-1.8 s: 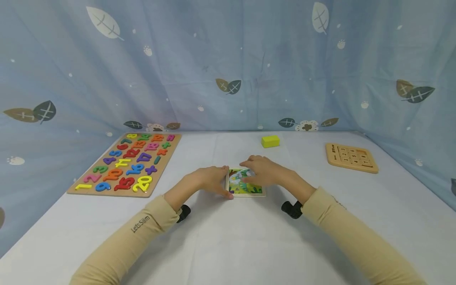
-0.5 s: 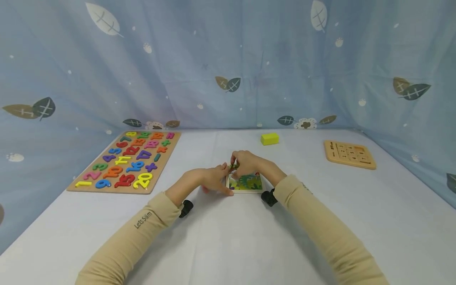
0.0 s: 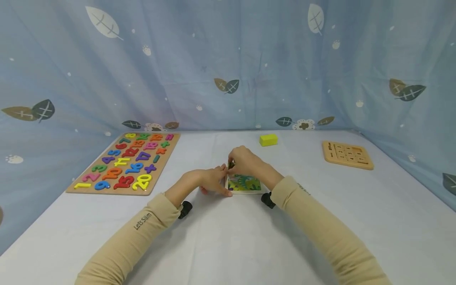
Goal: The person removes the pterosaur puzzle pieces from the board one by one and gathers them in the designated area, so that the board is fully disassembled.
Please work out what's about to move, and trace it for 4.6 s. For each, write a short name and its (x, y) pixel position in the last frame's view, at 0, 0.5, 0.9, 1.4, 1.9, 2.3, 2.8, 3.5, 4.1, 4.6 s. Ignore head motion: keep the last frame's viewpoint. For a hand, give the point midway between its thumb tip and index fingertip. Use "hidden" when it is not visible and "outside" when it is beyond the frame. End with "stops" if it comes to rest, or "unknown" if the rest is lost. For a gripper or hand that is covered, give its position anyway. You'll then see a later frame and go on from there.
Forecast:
puzzle corner piece with brown tree: (232, 165) (249, 161) (261, 161) (271, 165) (272, 169) (274, 172) stops
right hand: (227, 171) (244, 167) (256, 167) (268, 170) (269, 173) (254, 169) (237, 174) (238, 172) (238, 172) (242, 168)

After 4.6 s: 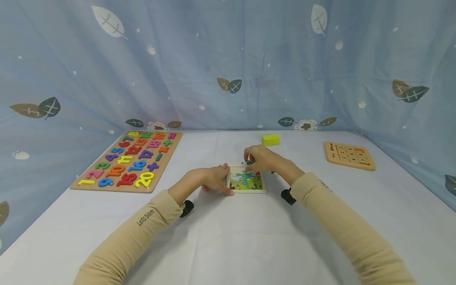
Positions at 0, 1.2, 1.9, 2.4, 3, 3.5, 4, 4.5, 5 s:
puzzle edge piece with teal head: (247, 162) (276, 165) (290, 169) (291, 170) stops
right hand: (244, 167) (275, 169) (289, 173) (289, 173) (279, 171) (264, 169) (249, 171) stops

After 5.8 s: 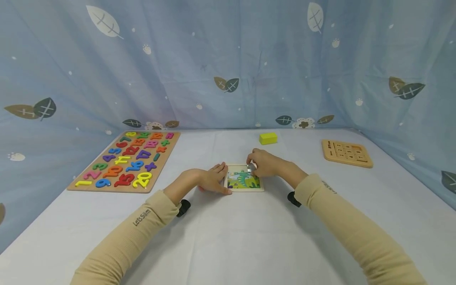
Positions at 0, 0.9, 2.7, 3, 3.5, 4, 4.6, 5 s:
puzzle corner piece with red pterosaur: (252, 167) (256, 162) (303, 164) (305, 166) (305, 167) (304, 167) (306, 171) (306, 171)
right hand: (248, 170) (250, 168) (300, 168) (301, 170) (301, 171) (300, 170) (290, 166) (281, 167)

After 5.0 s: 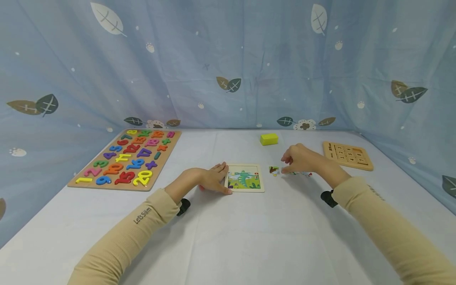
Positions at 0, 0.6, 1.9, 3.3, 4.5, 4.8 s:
pale blue puzzle edge piece: (234, 177) (234, 177) (233, 176) (237, 170) (267, 173) (272, 176)
right hand: (281, 168) (265, 171) (229, 177) (232, 174) (262, 178) (267, 180)

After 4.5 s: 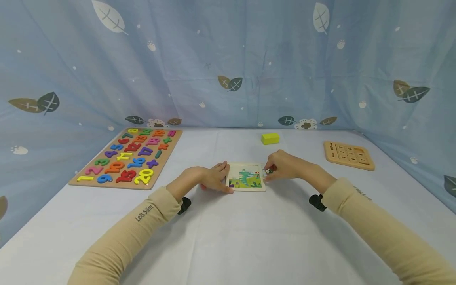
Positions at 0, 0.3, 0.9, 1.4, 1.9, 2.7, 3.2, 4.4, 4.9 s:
pale blue puzzle edge piece: (269, 172) (273, 175) (277, 177) (277, 178) stops
teal dinosaur body puzzle piece: (245, 176) (245, 176) (245, 176) (245, 176) (245, 176) (245, 176) (244, 173) (244, 169) (258, 167)
right hand: (263, 177) (268, 179) (272, 182) (273, 183) (269, 180) (245, 175) (240, 178) (239, 174) (254, 172)

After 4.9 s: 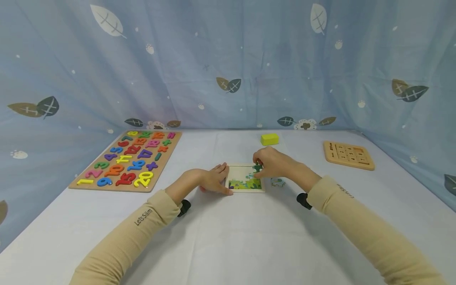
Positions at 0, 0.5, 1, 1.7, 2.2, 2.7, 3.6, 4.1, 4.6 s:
teal dinosaur body puzzle piece: (257, 168) (279, 170) (292, 177) (294, 180) (294, 185) (294, 185) (294, 185) hidden hidden
right hand: (253, 173) (276, 176) (291, 183) (292, 186) (289, 183) (271, 178) (248, 178) stops

